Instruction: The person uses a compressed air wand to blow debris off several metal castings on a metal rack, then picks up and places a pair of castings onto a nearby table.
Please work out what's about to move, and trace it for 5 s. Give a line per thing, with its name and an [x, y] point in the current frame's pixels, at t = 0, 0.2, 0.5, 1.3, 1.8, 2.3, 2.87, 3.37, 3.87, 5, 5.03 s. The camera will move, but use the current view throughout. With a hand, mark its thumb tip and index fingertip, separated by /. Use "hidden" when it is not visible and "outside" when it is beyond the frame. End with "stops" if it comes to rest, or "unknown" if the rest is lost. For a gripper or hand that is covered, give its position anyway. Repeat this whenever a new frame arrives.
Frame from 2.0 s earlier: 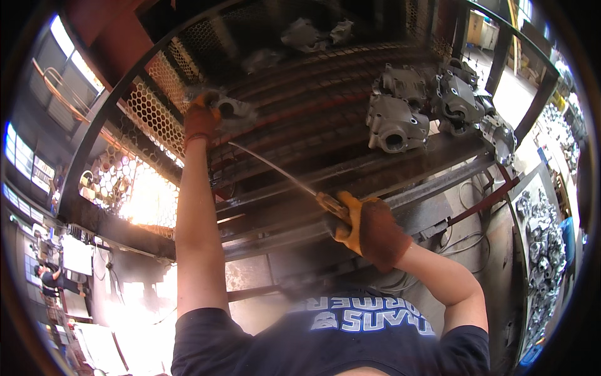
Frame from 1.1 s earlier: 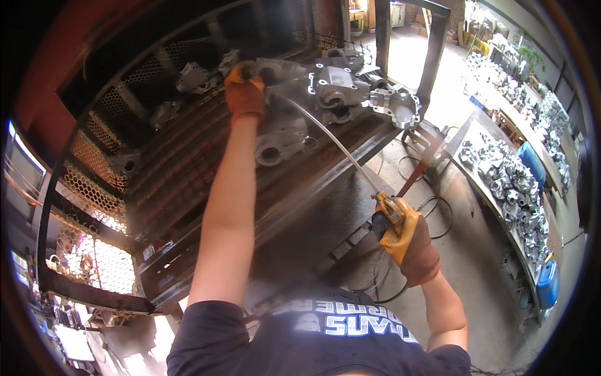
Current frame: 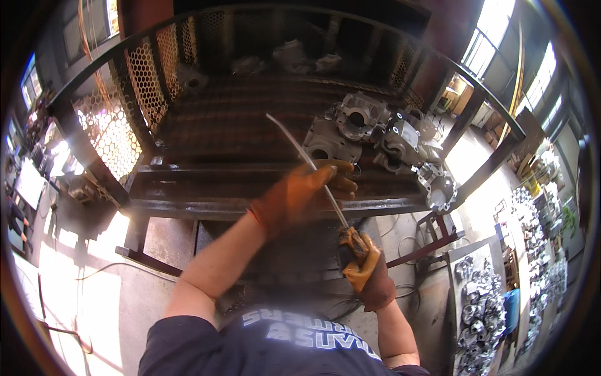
compressed air wand: [349, 236] [402, 215] [430, 181] [382, 177] [379, 200] [370, 210] [380, 214] [397, 198] [390, 172] [387, 182] [387, 181]
gray metal casting: [193, 80] [193, 80] [193, 80] [187, 69] [191, 74] [209, 47] [173, 60] [159, 115] stops
gray metal casting: hidden hidden hidden hidden hidden [206, 79] [202, 106] [193, 139] [193, 124] stops
left hand: [331, 171]/[347, 168] [312, 135]/[318, 117] [328, 123]/[332, 111] [201, 82]/[204, 72] [188, 84]/[197, 72] [196, 57]/[191, 51] [184, 82]/[175, 80] [169, 135]/[158, 129] [222, 52]/[216, 34] [282, 56]/[282, 45] [282, 56]/[281, 45]
right hand: [350, 258]/[350, 239] [390, 233]/[393, 217] [416, 184]/[418, 177] [365, 182]/[369, 179] [367, 208]/[368, 204] [354, 218]/[354, 210] [365, 222]/[366, 218] [385, 203]/[391, 194] [381, 186]/[398, 175] [376, 193]/[390, 182] [376, 193]/[390, 181]

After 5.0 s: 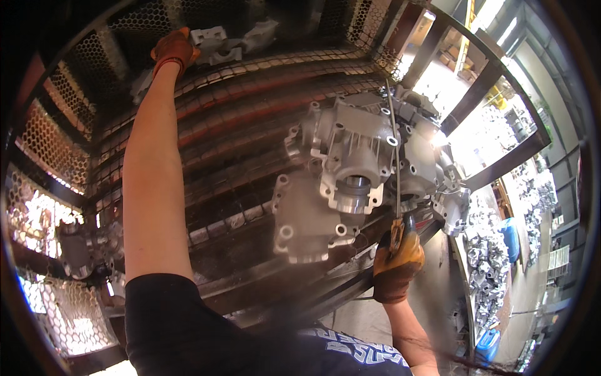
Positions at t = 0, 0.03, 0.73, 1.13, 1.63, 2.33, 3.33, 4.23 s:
compressed air wand: [397, 228] [397, 228] [393, 213] [398, 216] [402, 233] [400, 234] [400, 221] [402, 215]
gray metal casting: [207, 42] [205, 42] [126, 158] [180, 250] stops
gray metal casting: hidden hidden [186, 130] [178, 163] stops
gray metal casting: [142, 86] [142, 86] [142, 86] [142, 86] [163, 77] [154, 75] [126, 155] [132, 136]
left hand: [190, 53]/[186, 36] [189, 53]/[184, 36] [115, 184]/[101, 146] [137, 283]/[143, 261] [143, 85]/[165, 65] [153, 83]/[156, 73] [116, 168]/[105, 137] [209, 59]/[229, 35]
right hand: [385, 247]/[400, 229] [385, 246]/[401, 228] [382, 235]/[400, 214] [389, 236]/[408, 215] [390, 243]/[402, 228] [388, 247]/[403, 225] [393, 237]/[407, 219] [392, 236]/[406, 212]

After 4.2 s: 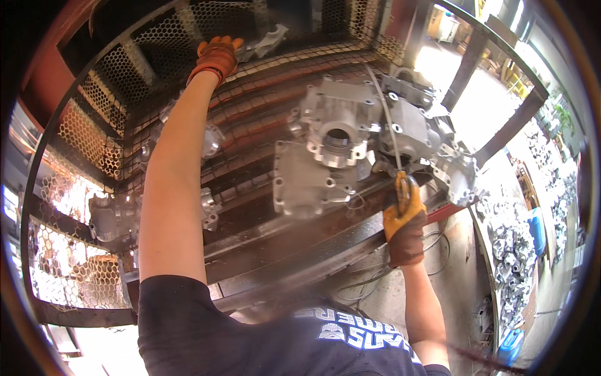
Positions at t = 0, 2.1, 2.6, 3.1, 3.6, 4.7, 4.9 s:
compressed air wand: [402, 182] [405, 194] [408, 198] [378, 145] [333, 137] [299, 106] [267, 106]
gray metal casting: [269, 40] [208, 69] [272, 105] [250, 113] [250, 113] [250, 113] hidden
gray metal casting: [239, 52] [201, 23] [220, 94] [179, 122] [179, 122] [179, 122] hidden
left hand: [223, 61]/[238, 40] [195, 32]/[196, 22] [237, 117]/[255, 106] [174, 274]/[160, 262] [174, 284]/[164, 276] [176, 281]/[172, 283] [174, 280]/[169, 282]
right hand: [394, 204]/[406, 179] [396, 214]/[404, 188] [401, 222]/[409, 192] [391, 156]/[395, 135] [340, 156]/[338, 136] [289, 112]/[293, 91] [260, 103]/[267, 77]

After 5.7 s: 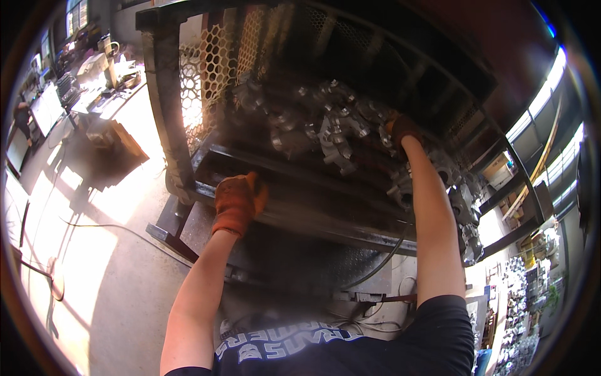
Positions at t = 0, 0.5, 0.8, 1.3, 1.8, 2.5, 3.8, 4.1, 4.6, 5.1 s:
compressed air wand: [389, 122] [370, 97] [361, 104] [377, 115] [377, 109] [352, 113] [388, 159] [400, 158] [389, 209] [402, 213]
right hand: [389, 126]/[393, 114] [371, 110]/[374, 102] [359, 111]/[366, 104] [377, 117]/[383, 112] [371, 136]/[372, 123] [351, 117]/[355, 106] [387, 176]/[399, 165] [392, 177]/[399, 166] [388, 227]/[391, 201] [394, 236]/[398, 216]

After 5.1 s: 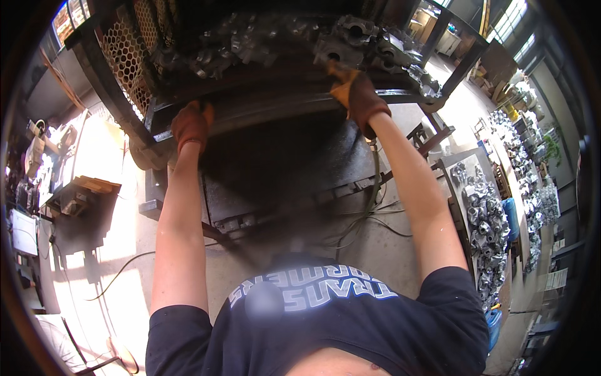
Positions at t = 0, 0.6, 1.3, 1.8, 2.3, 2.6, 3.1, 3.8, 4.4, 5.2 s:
compressed air wand: [332, 68] [298, 70] [261, 77] [225, 73] [259, 69] [303, 91] [325, 98] [207, 10] [205, 57] [181, 68]
left hand: [211, 101]/[201, 106] [210, 103]/[201, 106] [211, 104]/[199, 110] [210, 108]/[199, 111] [205, 110]/[196, 109] [205, 112]/[195, 108] [202, 111]/[193, 109] [239, 86]/[221, 75] [244, 98]/[234, 89] [324, 124]/[314, 102]
right hand: [337, 89]/[332, 72] [299, 97]/[307, 79] [267, 84]/[266, 64] [234, 77]/[237, 62] [272, 87]/[274, 70] [321, 98]/[314, 76] [339, 102]/[336, 84] [216, 32]/[210, 21] [239, 90]/[242, 68] [375, 304]/[376, 302]

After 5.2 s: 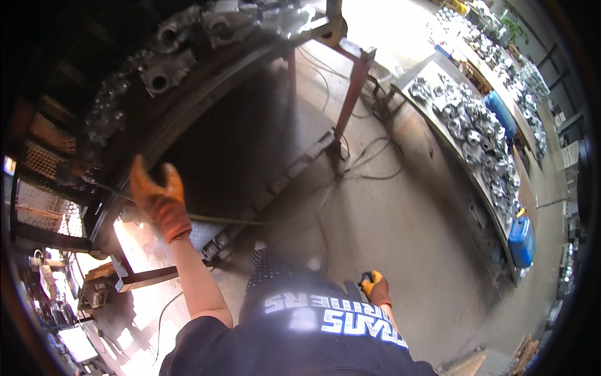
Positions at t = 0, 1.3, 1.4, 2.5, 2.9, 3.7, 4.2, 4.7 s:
ribbed aluminum housing casting: [176, 33] [180, 25] [180, 25] [136, 41] [329, 60] [467, 144] [489, 151] [505, 183]
flat-topped aluminum housing casting: [224, 21] [230, 21] [230, 20] outside [437, 87] [518, 219] [514, 218] [504, 207]
left hand: [164, 165]/[139, 157] [163, 38]/[156, 25] [163, 40]/[156, 26] [135, 46]/[122, 48] [336, 55]/[336, 50] [477, 163]/[476, 158] [495, 167]/[494, 165] [506, 196]/[504, 194]
right hand: [363, 280]/[364, 276] [256, 30]/[248, 6] [255, 29]/[248, 6] outside [467, 128]/[437, 106] [519, 236]/[514, 221] [515, 229]/[511, 220] [506, 219]/[503, 212]

